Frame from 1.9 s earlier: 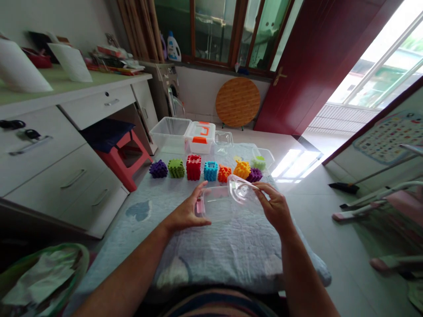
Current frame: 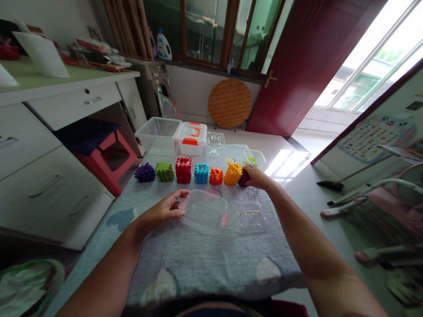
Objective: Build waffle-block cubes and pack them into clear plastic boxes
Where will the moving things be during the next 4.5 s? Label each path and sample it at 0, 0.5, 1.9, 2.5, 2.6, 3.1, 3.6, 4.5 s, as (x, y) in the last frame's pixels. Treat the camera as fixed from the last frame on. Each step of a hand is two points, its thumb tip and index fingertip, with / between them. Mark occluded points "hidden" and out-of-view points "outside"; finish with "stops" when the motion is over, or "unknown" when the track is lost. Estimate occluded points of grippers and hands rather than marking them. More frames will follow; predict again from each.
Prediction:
clear box with pink latches: (204, 212) (211, 210) (214, 210) (213, 218) stops
purple waffle-block stack: (245, 175) (244, 182) (211, 221) (211, 225) stops
purple waffle-block stack: (243, 182) (243, 182) (243, 182) (245, 180) (244, 180) (246, 186) (217, 201) (207, 210)
left hand: (185, 211)/(191, 195) (194, 196)/(192, 188) (203, 196)/(199, 185) (201, 194)/(200, 187) (200, 193)/(200, 188) (199, 196)/(201, 190) (200, 200)/(202, 192) (201, 200)/(202, 193)
right hand: (246, 183)/(242, 174) (244, 193)/(234, 178) (211, 220)/(208, 220) (246, 185)/(243, 172) (245, 186)/(241, 174) (249, 194)/(247, 187) (223, 210)/(218, 198) (213, 216)/(209, 202)

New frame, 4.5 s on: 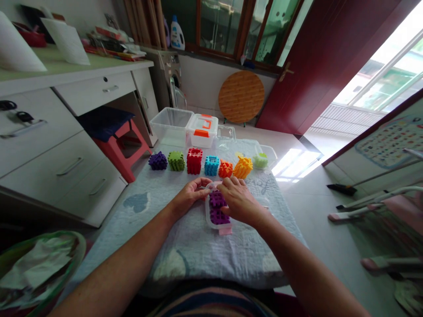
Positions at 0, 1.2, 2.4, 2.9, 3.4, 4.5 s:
clear lid with pink handle: hidden (258, 215) (225, 196) stops
purple waffle-block stack: (219, 216) (220, 215) (229, 205) stops
left hand: (211, 191)/(213, 184) (207, 191)/(206, 182) (208, 193)/(209, 194) (215, 190)/(216, 186) (211, 193)/(211, 189) (211, 195)/(209, 179)
right hand: (222, 207)/(219, 193) (262, 206)/(259, 208) (230, 194)/(229, 199) (233, 192)/(230, 194) (242, 203)/(250, 191) (241, 201)/(248, 189)

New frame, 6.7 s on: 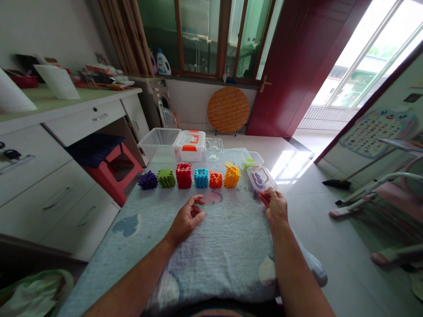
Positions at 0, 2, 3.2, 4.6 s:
clear plastic clamshell box: (222, 159) (223, 162) (207, 212) (201, 219)
left hand: (204, 213)/(203, 198) (202, 207)/(206, 200) (168, 188)/(180, 185) (193, 207)/(199, 193)
right hand: (269, 184)/(270, 191) (227, 140)/(228, 142) (227, 197)/(225, 197) (228, 211)/(219, 189)

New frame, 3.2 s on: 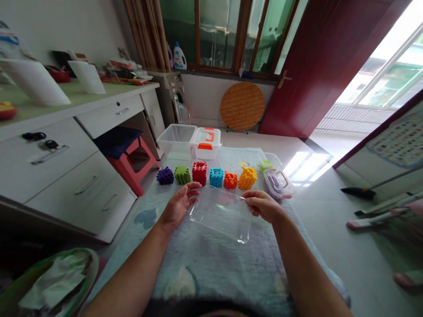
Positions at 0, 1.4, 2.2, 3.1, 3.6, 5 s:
clear plastic clamshell box: (221, 212) (216, 221) (211, 217) (213, 216) (216, 218) (216, 222)
yellow waffle-block stack: (249, 172) (249, 172) (249, 172) (249, 172) (249, 173) (208, 212)
left hand: (187, 187)/(197, 184) (211, 208)/(216, 194) (198, 203)/(203, 189) (197, 200)/(201, 188) (202, 201)/(205, 192) (203, 194)/(206, 193)
right hand: (246, 201)/(242, 200) (251, 219)/(238, 192) (286, 215)/(265, 213) (266, 237)/(259, 231) (249, 183)/(251, 161) (209, 223)/(198, 202)

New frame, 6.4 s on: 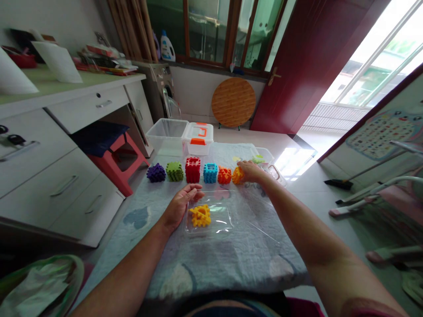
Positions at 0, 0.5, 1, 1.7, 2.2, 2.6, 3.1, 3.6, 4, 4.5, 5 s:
yellow waffle-block stack: (239, 173) (239, 172) (227, 181) (217, 216) (218, 214) (220, 215) (221, 215) (217, 213) (223, 215) stops
yellow waffle-block stack: (238, 180) (238, 180) (238, 180) (238, 180) (238, 180) (238, 180) (238, 180) (238, 180) (238, 180) (236, 178) (231, 195)
right hand: (240, 183)/(237, 169) (242, 179)/(239, 170) (231, 192)/(225, 179) (217, 226)/(214, 209) (221, 225)/(214, 207) (223, 219)/(220, 209) (224, 219)/(220, 209) (218, 221)/(215, 206) (241, 179)/(238, 170) (237, 185)/(234, 177) (236, 205)/(225, 193)

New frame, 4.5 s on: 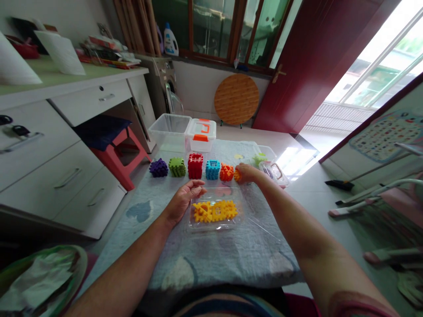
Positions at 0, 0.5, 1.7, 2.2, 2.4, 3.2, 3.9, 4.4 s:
yellow waffle-block stack: (239, 175) (235, 191) (222, 208) (212, 211) stops
right hand: (239, 183)/(236, 174) (239, 201)/(228, 189) (230, 210)/(221, 199) (214, 217)/(211, 205) (210, 220)/(207, 204) (205, 217)/(201, 203) (257, 210)/(254, 197) (263, 236)/(267, 200)

